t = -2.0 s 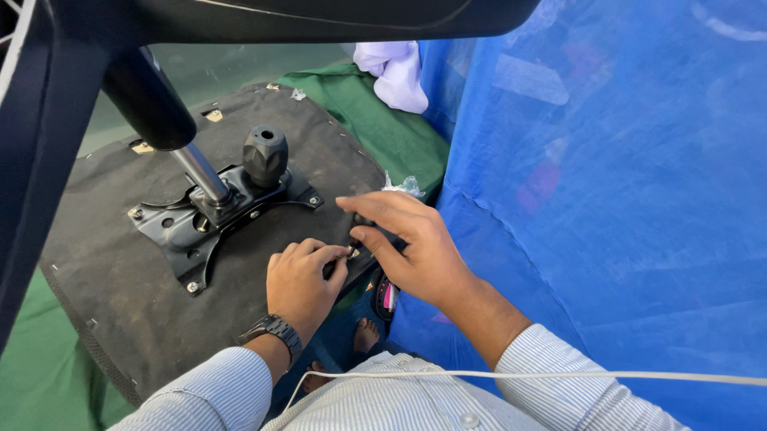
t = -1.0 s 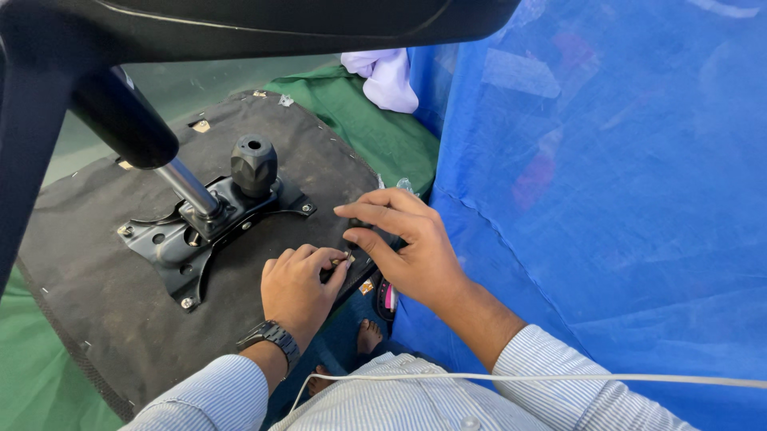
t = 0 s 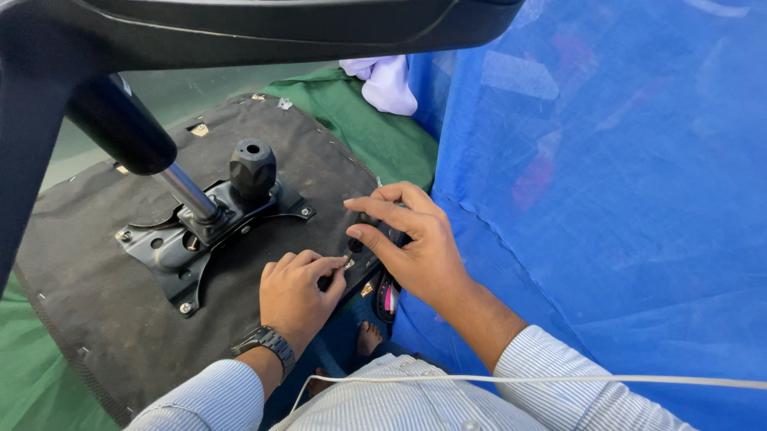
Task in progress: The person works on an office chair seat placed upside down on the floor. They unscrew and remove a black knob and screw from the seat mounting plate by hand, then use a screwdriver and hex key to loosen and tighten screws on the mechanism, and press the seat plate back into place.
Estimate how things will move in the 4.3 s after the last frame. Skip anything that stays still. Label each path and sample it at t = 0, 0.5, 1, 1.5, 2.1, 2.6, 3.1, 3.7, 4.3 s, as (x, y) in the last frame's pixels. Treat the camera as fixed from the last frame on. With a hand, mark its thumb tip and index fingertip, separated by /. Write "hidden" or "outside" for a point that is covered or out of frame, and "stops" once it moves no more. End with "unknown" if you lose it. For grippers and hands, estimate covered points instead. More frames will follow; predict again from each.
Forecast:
black-handled screwdriver: (357, 242) (354, 242) (353, 244) (352, 242) (356, 238) (359, 238) (359, 237) (330, 275) (310, 287)
left hand: (340, 273)/(342, 261) (343, 270)/(341, 261) (343, 270)/(343, 262) (345, 271)/(345, 264) (343, 271)/(345, 261) (338, 275)/(346, 259) (287, 277)/(304, 245) (270, 322)/(269, 307) (294, 333)/(291, 301)
right hand: (355, 233)/(350, 203) (358, 238)/(347, 208) (353, 237)/(340, 208) (342, 238)/(336, 214) (351, 238)/(350, 202) (361, 228)/(355, 199) (356, 235)/(355, 203) (339, 266)/(337, 237) (319, 281)/(323, 246)

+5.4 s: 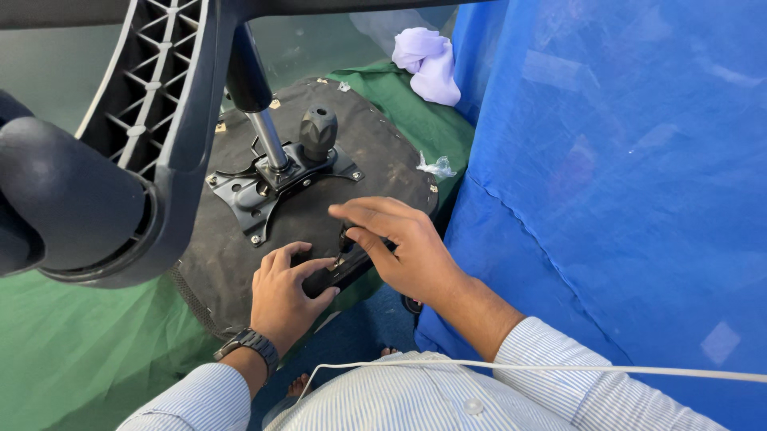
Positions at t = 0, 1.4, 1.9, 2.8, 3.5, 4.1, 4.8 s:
black-handled screwdriver: (346, 241) (340, 241) (329, 248) (334, 248) (347, 243) (298, 268) (257, 239)
left hand: (333, 292)/(331, 259) (334, 294)/(331, 263) (333, 296)/(332, 263) (333, 296)/(334, 263) (330, 312)/(338, 267) (259, 334)/(233, 306) (277, 292)/(269, 252)
right hand: (348, 234)/(332, 208) (341, 233)/(331, 207) (326, 236)/(315, 209) (338, 237)/(325, 206) (349, 230)/(357, 207) (303, 252)/(299, 210) (255, 229)/(260, 195)

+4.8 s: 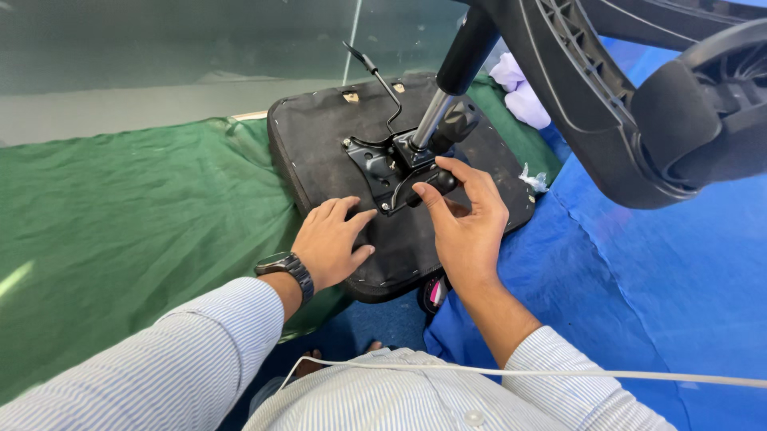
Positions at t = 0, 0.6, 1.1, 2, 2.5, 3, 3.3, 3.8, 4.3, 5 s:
black-handled screwdriver: (416, 195) (404, 183) (401, 178) (404, 176) (403, 177) (403, 173) (408, 175) (411, 176) (407, 170) (401, 173)
right hand: (418, 186)/(435, 160) (404, 173)/(419, 147) (408, 155)/(418, 136) (415, 157)/(422, 138) (410, 160)/(415, 137) (403, 160)/(412, 139) (414, 164)/(421, 141) (421, 163)/(425, 140) (415, 161)/(416, 137) (401, 163)/(405, 140)

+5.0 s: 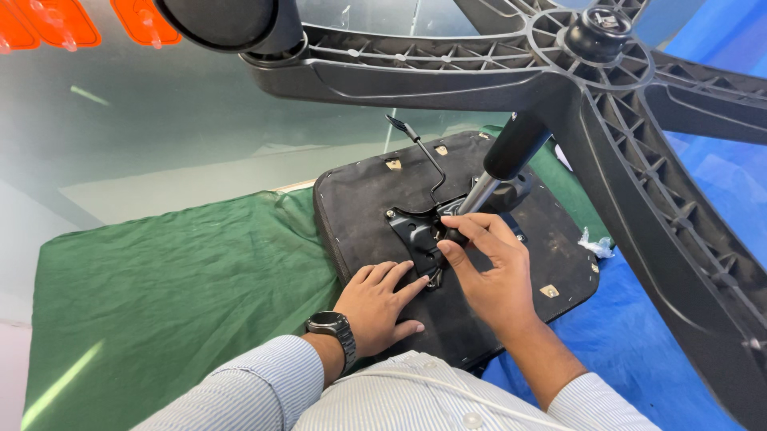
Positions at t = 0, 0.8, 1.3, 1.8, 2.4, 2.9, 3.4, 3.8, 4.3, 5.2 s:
black-handled screwdriver: (443, 254) (451, 249) (452, 249) (453, 245) (467, 245) (466, 253) (465, 256) (464, 258) (463, 252) (418, 188)
left hand: (420, 330)/(423, 277) (420, 327)/(423, 275) (420, 328)/(424, 275) (422, 326)/(424, 274) (423, 325)/(420, 269) (423, 327)/(421, 271) (425, 327)/(424, 272) (424, 328)/(425, 275) (424, 326)/(423, 272) (394, 293)/(386, 211)
right hand: (443, 243)/(446, 219) (458, 236)/(457, 214) (458, 239)/(458, 216) (459, 232)/(459, 212) (486, 230)/(487, 209) (488, 241)/(485, 217) (497, 248)/(485, 229) (492, 249)/(484, 229) (481, 243)/(490, 220) (433, 178)/(425, 158)

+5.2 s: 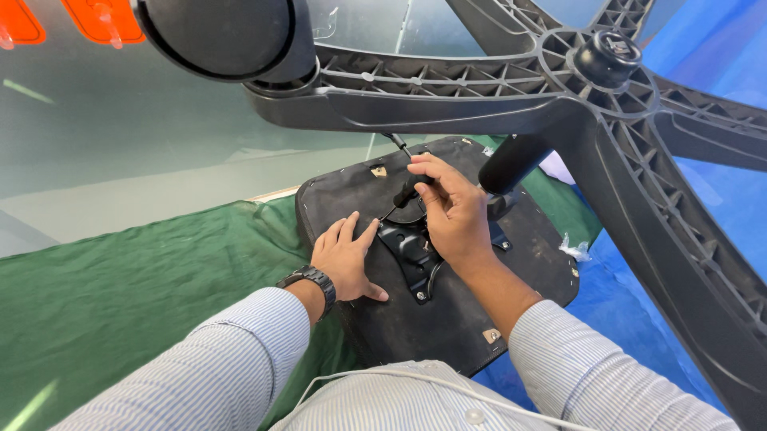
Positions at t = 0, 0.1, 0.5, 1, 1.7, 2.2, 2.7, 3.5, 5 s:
right hand: (420, 186)/(412, 166) (419, 184)/(411, 165) (416, 179)/(411, 153) (418, 175)/(416, 151) (411, 170)/(411, 148) (417, 174)/(414, 149) (408, 172)/(400, 151) (418, 165)/(418, 147) (429, 173)/(430, 147)

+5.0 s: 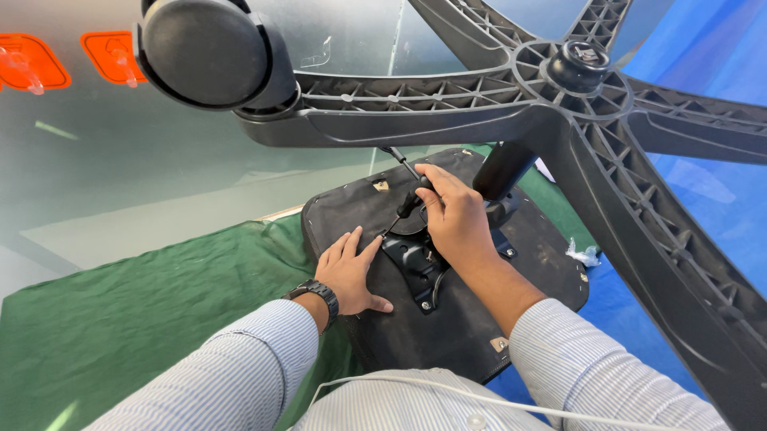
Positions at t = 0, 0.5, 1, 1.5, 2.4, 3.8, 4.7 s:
right hand: (421, 189)/(420, 164) (424, 197)/(429, 168) (410, 194)/(417, 172) (408, 189)/(412, 170) (409, 188)/(412, 167) (416, 194)/(425, 176) (410, 176)/(409, 156)

